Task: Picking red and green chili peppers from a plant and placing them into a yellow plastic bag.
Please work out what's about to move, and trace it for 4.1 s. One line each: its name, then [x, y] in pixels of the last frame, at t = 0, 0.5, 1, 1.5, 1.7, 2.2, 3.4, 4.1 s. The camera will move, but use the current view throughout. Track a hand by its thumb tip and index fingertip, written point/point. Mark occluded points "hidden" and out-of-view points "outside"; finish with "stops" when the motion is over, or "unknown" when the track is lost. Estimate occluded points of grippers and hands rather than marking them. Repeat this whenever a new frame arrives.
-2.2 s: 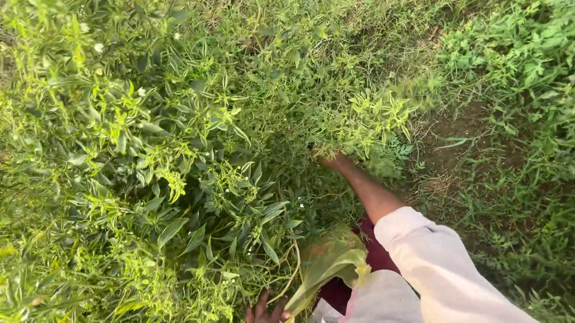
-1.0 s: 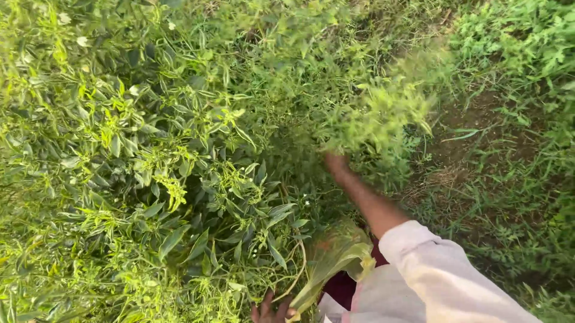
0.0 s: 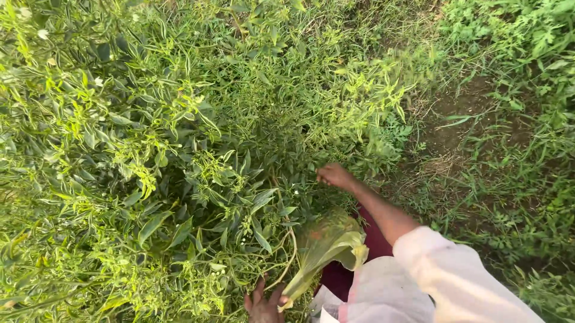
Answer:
left hand: [275, 308]/[282, 283] [289, 301]/[286, 285] [291, 293]/[289, 279] [271, 313]/[277, 287] [274, 312]/[283, 287] [261, 313]/[271, 288] [262, 305]/[271, 282] [264, 304]/[270, 279]
right hand: [316, 170]/[319, 179] [319, 178]/[313, 165] [315, 176]/[324, 176] [342, 188]/[341, 193] [340, 191]/[339, 195] [354, 203]/[353, 199] [356, 214]/[359, 215] [365, 200]/[367, 195]

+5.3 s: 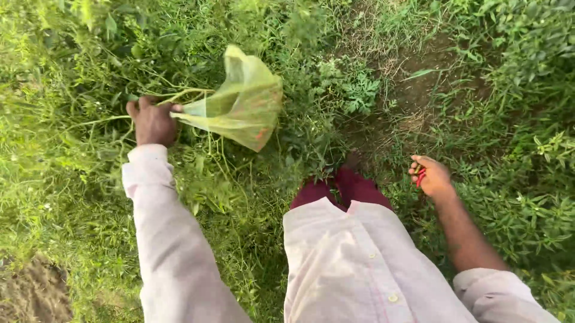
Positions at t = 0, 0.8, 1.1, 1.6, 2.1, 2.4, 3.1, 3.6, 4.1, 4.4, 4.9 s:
yellow plastic bag: [244, 103] [247, 102] [246, 95] [246, 99] [248, 98] [253, 98] [298, 121] [393, 130] [469, 146] [438, 170] [441, 148]
handful of red and green chili peppers: [420, 175] [398, 198] [405, 199] [404, 199] [400, 202] [404, 199] [425, 199] [464, 204] [428, 151] [403, 153] [397, 148]
leafy chili plant branch with pale stem: [180, 93] [178, 84] [175, 79] [178, 81] [186, 77] [193, 81] [269, 154] [396, 149] [396, 149] hidden hidden
left hand: [173, 112]/[179, 108] [164, 93]/[165, 92] [169, 86]/[166, 87] [168, 86]/[163, 89] [171, 84]/[166, 85] [179, 96]/[173, 96] [264, 123]/[269, 114] [340, 143]/[365, 121] [446, 156]/[457, 156] [451, 171]/[466, 171] [464, 173]/[476, 175]
right hand: [421, 157]/[412, 158] [400, 179]/[390, 178] [400, 183]/[392, 182] [398, 184]/[392, 184] [396, 185]/[389, 186] [397, 182]/[391, 183] [431, 184]/[423, 180] [480, 190]/[468, 178] [452, 135]/[442, 127] [417, 141]/[413, 140] [410, 136]/[409, 135]

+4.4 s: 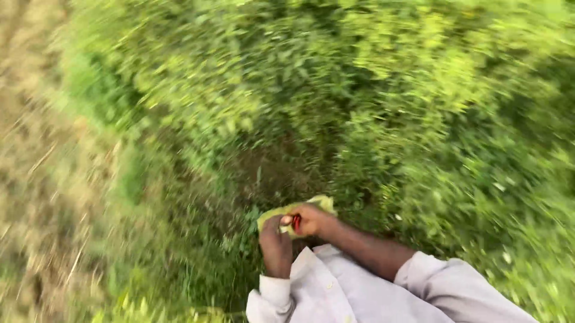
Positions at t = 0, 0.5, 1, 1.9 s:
yellow plastic bag: [301, 214] [289, 205] [310, 206] [324, 188]
handful of red and green chili peppers: [296, 223] [294, 223] [304, 197] [317, 180]
left hand: [282, 227]/[284, 217] [289, 215]/[292, 208] [292, 195]/[295, 188] [305, 169]/[307, 167]
right hand: [289, 211]/[287, 214] [287, 211]/[286, 212] [320, 193]/[317, 189] [541, 160]/[562, 140]

